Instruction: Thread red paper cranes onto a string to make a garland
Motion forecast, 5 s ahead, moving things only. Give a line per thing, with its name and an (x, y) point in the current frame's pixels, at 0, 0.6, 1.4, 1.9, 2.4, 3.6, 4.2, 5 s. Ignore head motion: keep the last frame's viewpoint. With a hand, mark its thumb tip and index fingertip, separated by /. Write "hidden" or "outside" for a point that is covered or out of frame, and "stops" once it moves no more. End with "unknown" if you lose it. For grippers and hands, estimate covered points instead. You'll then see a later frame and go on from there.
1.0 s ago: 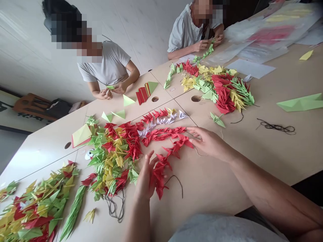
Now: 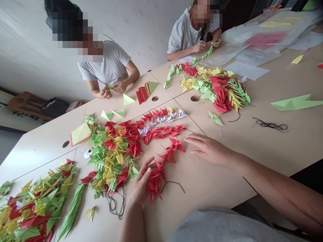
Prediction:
string of red paper cranes: (161, 163) (170, 164) (172, 163) (174, 162) (172, 162) (174, 162) (171, 165) (167, 166)
left hand: (150, 167)/(153, 158) (148, 167)/(153, 158) (152, 170)/(154, 158) (153, 169)/(154, 158) (153, 169)/(154, 159) (155, 170)/(155, 159) (157, 171)/(156, 159) (154, 170)/(155, 160)
right hand: (192, 148)/(183, 141) (197, 146)/(194, 151) (193, 157)/(186, 153) (198, 154)/(191, 152) (186, 156)/(185, 156) (178, 159)/(179, 161) (173, 166)/(170, 162) (172, 161)/(168, 165)

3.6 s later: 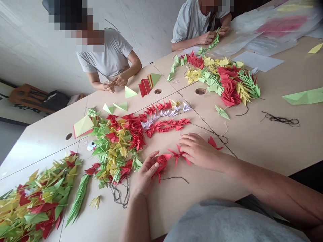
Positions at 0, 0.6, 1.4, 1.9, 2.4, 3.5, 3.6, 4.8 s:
string of red paper cranes: (178, 155) (174, 157) (171, 159) (171, 154) (170, 154) (170, 157) (169, 160) (187, 154)
left hand: (159, 162)/(158, 152) (160, 163)/(159, 152) (157, 162)/(158, 153) (157, 169)/(156, 151) (155, 173)/(154, 151) (153, 158)/(155, 154) (153, 157)/(155, 155) (150, 177)/(150, 175)
right hand: (182, 152)/(182, 154) (176, 159)/(174, 155) (175, 154)/(172, 158) (176, 152)/(174, 156) (174, 155)/(174, 158) (173, 162)/(170, 163) (173, 165)/(171, 166) (219, 152)/(213, 142)

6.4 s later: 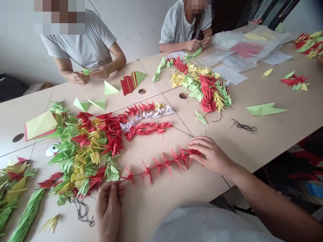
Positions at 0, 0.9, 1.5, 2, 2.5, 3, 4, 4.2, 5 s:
string of red paper cranes: (163, 164) (159, 167) (161, 168) (170, 162) (170, 164) (172, 163) stops
left hand: (117, 184)/(116, 185) (116, 184)/(117, 184) (117, 185)/(119, 185) (117, 185)/(120, 185) (118, 185)/(120, 186) (118, 185)/(120, 186) (123, 182)/(125, 183) (123, 180)/(123, 181) (133, 180)/(131, 180)
right hand: (191, 153)/(189, 151) (177, 160)/(175, 159) (166, 164)/(165, 164) (154, 178)/(148, 171) (143, 194)/(132, 186) (147, 194)/(144, 183) (205, 157)/(202, 150) stops

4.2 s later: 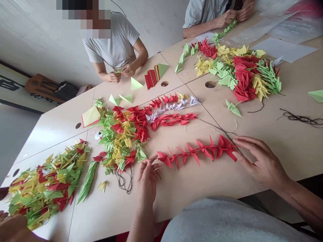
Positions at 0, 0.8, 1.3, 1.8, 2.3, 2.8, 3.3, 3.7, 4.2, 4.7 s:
string of red paper cranes: (197, 151) (197, 151) (196, 152) (195, 152) (196, 152) (196, 152) (196, 151) (191, 151) stops
left hand: (151, 161)/(150, 163) (159, 163)/(157, 163) (156, 167)/(151, 159) (154, 167)/(152, 161) (154, 166)/(156, 166) (153, 164)/(154, 165) (151, 166)/(152, 165) (150, 162)/(148, 161) (148, 161)/(145, 161) (151, 161)/(149, 160)

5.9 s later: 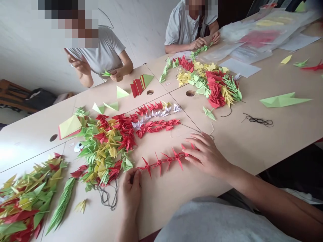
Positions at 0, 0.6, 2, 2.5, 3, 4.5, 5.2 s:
string of red paper cranes: (169, 160) (173, 159) (172, 159) (142, 172) (170, 162) (169, 158) (173, 159)
left hand: (138, 171)/(138, 170) (139, 171)/(139, 170) (131, 172)/(131, 171) (147, 173)/(150, 169) (200, 163)/(204, 166) (143, 170)/(141, 164) (145, 174)/(145, 166)
right hand: (187, 154)/(185, 153) (176, 169)/(171, 162) (205, 153)/(199, 143) (199, 154)/(193, 145) (201, 164)/(192, 154) (220, 132)/(219, 129) (220, 129)/(221, 133)

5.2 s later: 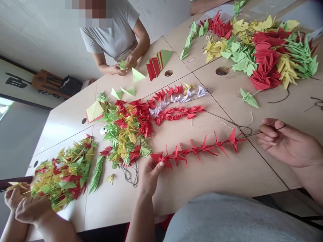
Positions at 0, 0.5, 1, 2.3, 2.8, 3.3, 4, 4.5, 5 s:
string of red paper cranes: (195, 150) (196, 150) (196, 150) (199, 151) (200, 151) (201, 150) (198, 150) (203, 147) (206, 146)
left hand: (163, 161)/(162, 153) (160, 158)/(162, 155) (159, 158)/(162, 160) (165, 163)/(166, 159) (169, 162)/(173, 158) (183, 161)/(183, 152) (185, 153)/(185, 152) (196, 150)/(195, 152) (202, 148)/(202, 144)
right hand: (266, 120)/(266, 124) (269, 118)/(265, 127) (267, 118)/(265, 125) (269, 122)/(268, 124) (268, 121)/(264, 123) (269, 121)/(266, 123) (272, 122)/(263, 122) (274, 123)/(265, 123) (275, 121)/(264, 123)

